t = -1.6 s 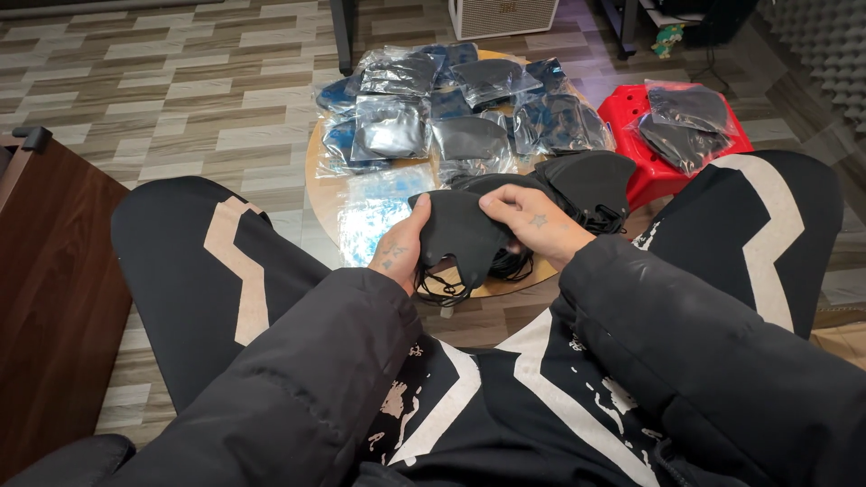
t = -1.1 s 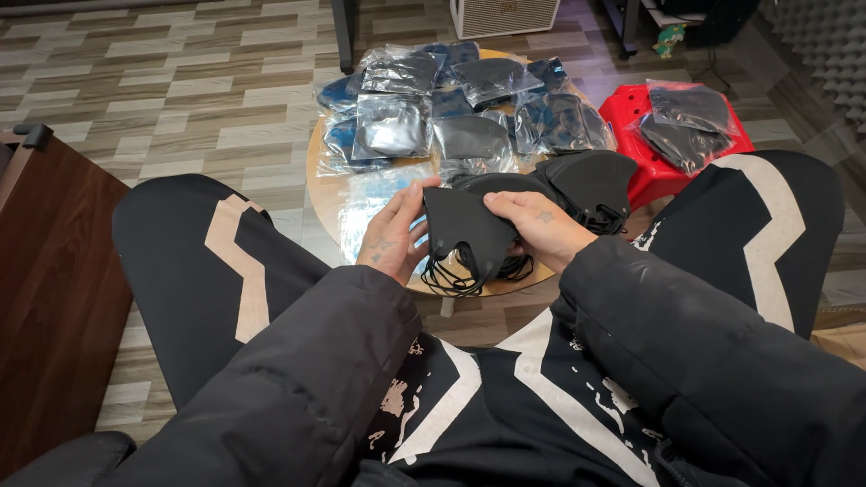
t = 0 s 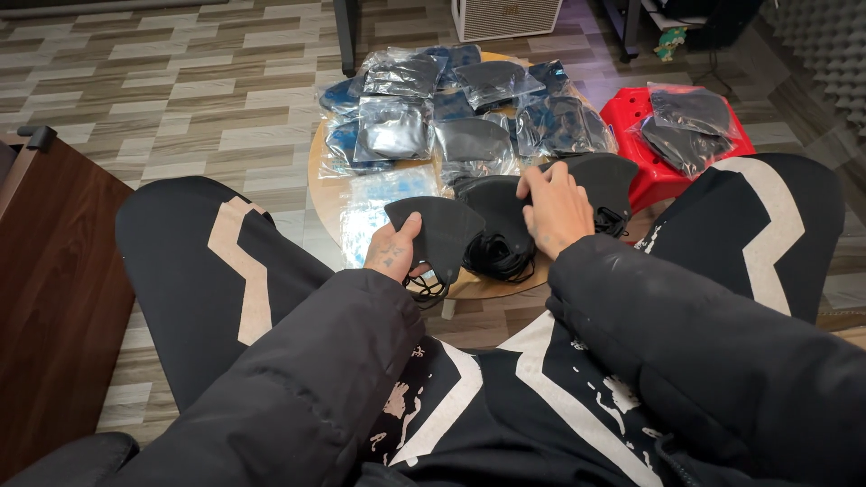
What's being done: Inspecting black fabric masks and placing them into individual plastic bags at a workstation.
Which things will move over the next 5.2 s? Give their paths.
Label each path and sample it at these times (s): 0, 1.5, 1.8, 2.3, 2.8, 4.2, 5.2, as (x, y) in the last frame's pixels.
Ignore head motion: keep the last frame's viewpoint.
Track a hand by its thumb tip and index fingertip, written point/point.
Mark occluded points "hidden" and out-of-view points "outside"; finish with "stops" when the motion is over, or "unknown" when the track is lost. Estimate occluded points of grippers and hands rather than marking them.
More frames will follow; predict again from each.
stack of black fabric masks: (438, 231) (459, 236) (463, 232) (454, 228) (440, 230) (449, 232) (462, 229)
black fabric mask: (499, 206) (465, 236) hidden hidden hidden hidden hidden
black fabric mask: hidden hidden hidden hidden (504, 204) (456, 229) hidden
left hand: (417, 217)/(405, 224) (433, 197)/(439, 211) (412, 187)/(435, 178) (434, 204)/(435, 214) (415, 214)/(408, 223) (442, 202)/(437, 209) (415, 187)/(433, 177)
right hand: (528, 211)/(527, 199) (485, 201)/(483, 215) (487, 198)/(477, 219) (490, 184)/(492, 198) (526, 219)/(539, 182) (486, 207)/(486, 200) (485, 197)/(477, 214)

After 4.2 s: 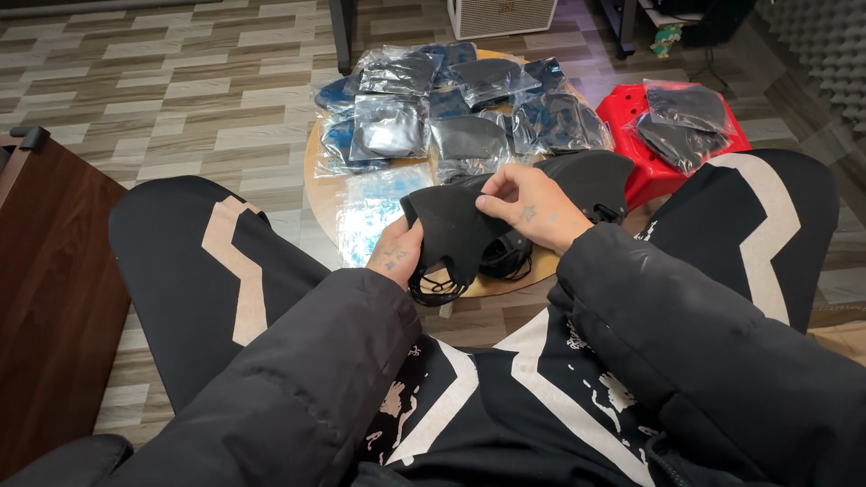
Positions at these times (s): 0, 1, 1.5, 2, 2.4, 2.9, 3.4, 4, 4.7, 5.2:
stack of black fabric masks: (445, 230) (459, 228) (436, 228) (436, 228) (436, 227) (429, 224) (450, 230) (455, 228) (431, 230) (437, 230)
black fabric mask: hidden hidden (493, 203) (493, 203) (502, 201) (467, 236) (458, 227) hidden hidden hidden
left hand: (438, 200)/(433, 208) (411, 185)/(429, 175) (419, 207)/(418, 218) (422, 210)/(410, 217) (420, 210)/(410, 216) (425, 201)/(415, 207) (423, 184)/(435, 209) (404, 181)/(423, 174) (406, 211)/(401, 218) (419, 205)/(403, 214)
right hand: (482, 204)/(482, 198) (481, 195)/(474, 212) (495, 198)/(501, 191) (522, 210)/(534, 180) (531, 188)/(541, 176) (487, 206)/(479, 200) (480, 204)/(487, 199) (480, 194)/(471, 216) (500, 201)/(503, 205) (515, 222)/(516, 211)

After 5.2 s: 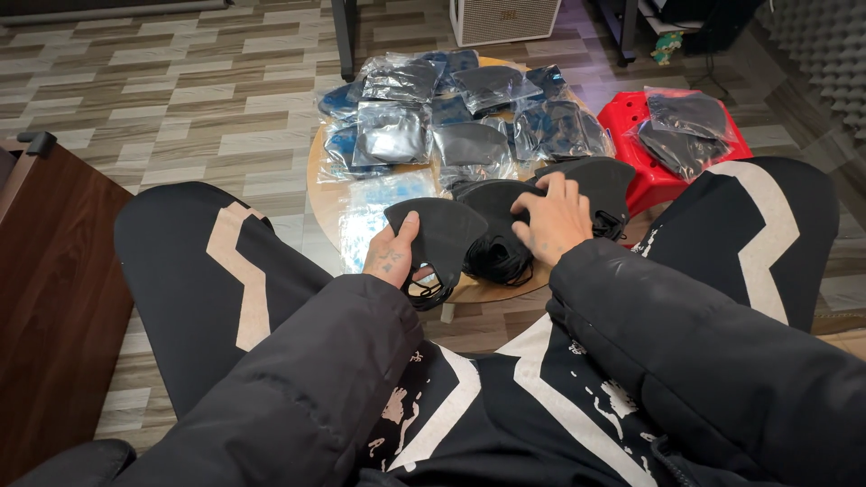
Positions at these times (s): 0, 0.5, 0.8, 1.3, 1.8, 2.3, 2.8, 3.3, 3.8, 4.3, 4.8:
stack of black fabric masks: (440, 234) (441, 235) (441, 235) (435, 231) (449, 234) (462, 233) (462, 232) (461, 230) (438, 228) (438, 229) (430, 224)
black fabric mask: (497, 207) (501, 206) (511, 201) (525, 205) (459, 231) hidden hidden hidden hidden hidden hidden
black fabric mask: hidden hidden hidden hidden hidden hidden hidden hidden (496, 203) (500, 204) (500, 236)
left hand: (422, 210)/(406, 218) (416, 216)/(406, 221) (421, 214)/(407, 220) (415, 210)/(407, 214) (439, 202)/(435, 209) (434, 194)/(444, 211) (415, 191)/(433, 180) (450, 207)/(456, 215) (418, 215)/(407, 220) stops
right hand: (518, 227)/(519, 215) (533, 212)/(531, 203) (542, 194)/(541, 178) (549, 173)/(544, 171) (482, 208)/(487, 201) (481, 203)/(479, 216) (480, 202)/(476, 219) (472, 196)/(475, 205) (515, 231)/(516, 221) (532, 203)/(532, 187) (514, 200)/(507, 197)

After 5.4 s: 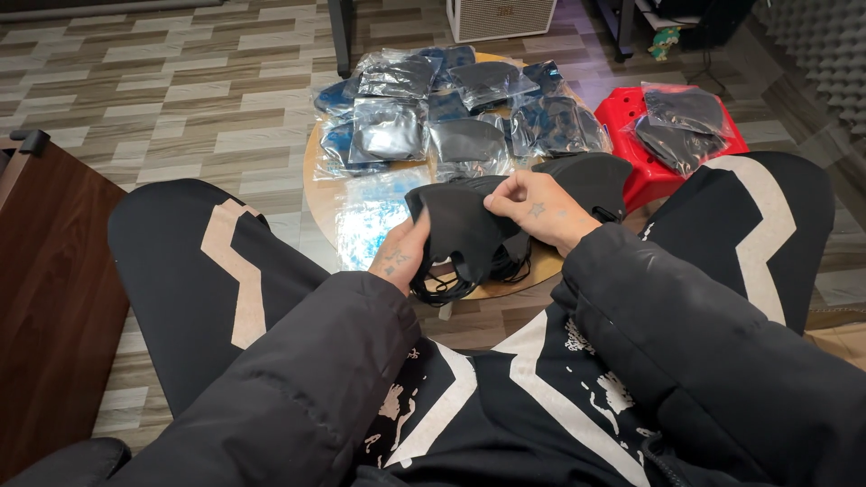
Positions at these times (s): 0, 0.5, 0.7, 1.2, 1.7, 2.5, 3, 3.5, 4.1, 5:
stack of black fabric masks: (448, 230) (461, 227) (459, 226) (459, 225) (436, 225) (438, 230) (437, 229) (427, 225) (447, 240) (460, 239)
black fabric mask: hidden hidden hidden hidden (495, 203) (504, 198) (513, 193) (486, 230) (458, 237) hidden
left hand: (438, 195)/(439, 209) (411, 184)/(433, 185) (405, 180)/(426, 170) (432, 192)/(441, 192) (416, 210)/(401, 213) (424, 212)/(407, 215) (421, 212)/(407, 215) (417, 211)/(407, 215) (435, 198)/(441, 220) (418, 189)/(440, 184)
right hand: (489, 203)/(492, 202) (481, 196)/(477, 213) (479, 194)/(472, 215) (470, 186)/(471, 203) (514, 217)/(523, 192) (529, 196)/(535, 180) (537, 180)/(535, 167) (505, 203)/(498, 199) (481, 219)/(488, 212) (481, 204)/(470, 226)

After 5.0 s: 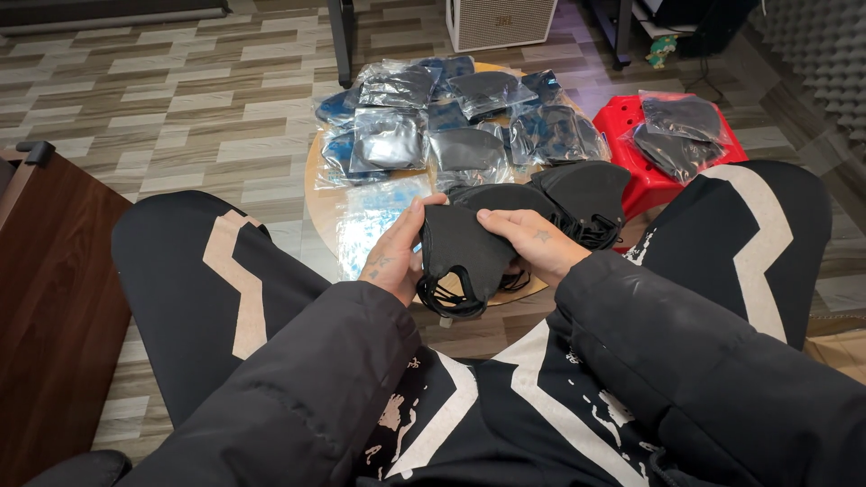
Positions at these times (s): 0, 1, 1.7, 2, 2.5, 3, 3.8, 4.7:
stack of black fabric masks: (461, 249) (446, 244) (444, 246) (446, 246) (445, 245) (444, 244) (450, 252) (464, 250)
black fabric mask: hidden (499, 211) (499, 211) (499, 211) (499, 211) (525, 190) (459, 250) hidden
left hand: (420, 200)/(441, 195) (436, 221)/(410, 226) (432, 224)/(409, 228) (432, 223)/(408, 227) (428, 226)/(410, 229) (426, 224)/(409, 227) (434, 215)/(430, 226) (419, 198)/(444, 195)
right hand: (482, 214)/(471, 235) (508, 240)/(506, 229) (527, 222)/(529, 214) (521, 231)/(535, 205) (532, 214)/(545, 197) (561, 176)/(558, 171) (486, 238)/(493, 234) (485, 215)/(474, 232)

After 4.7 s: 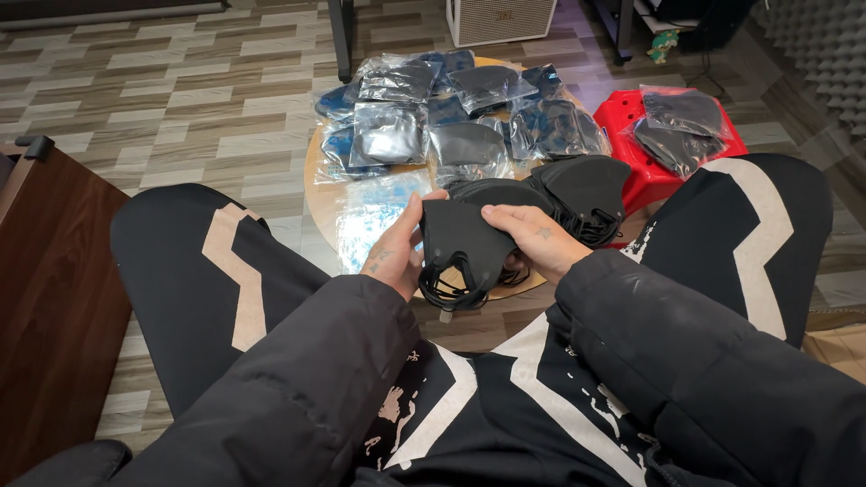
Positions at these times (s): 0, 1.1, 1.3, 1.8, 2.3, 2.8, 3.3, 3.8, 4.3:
stack of black fabric masks: (463, 245) (442, 241) (441, 241) (436, 239) (452, 250) (459, 246) (459, 241) (436, 235) (439, 236)
black fabric mask: hidden (492, 206) (497, 208) (464, 249) (462, 249) hidden hidden hidden hidden
left hand: (418, 192)/(443, 190) (437, 215)/(413, 219) (425, 220)/(404, 223) (417, 218)/(403, 219) (453, 215)/(441, 222) (431, 198)/(444, 205) (416, 195)/(434, 203) (416, 222)/(405, 225) (428, 219)/(410, 222)
right hand: (485, 210)/(474, 227) (519, 224)/(521, 216) (529, 209)/(528, 192) (494, 223)/(486, 213) (486, 231)/(489, 222) (482, 213)/(477, 236) (482, 205)/(473, 226) (511, 221)/(524, 189) (531, 194)/(540, 183)

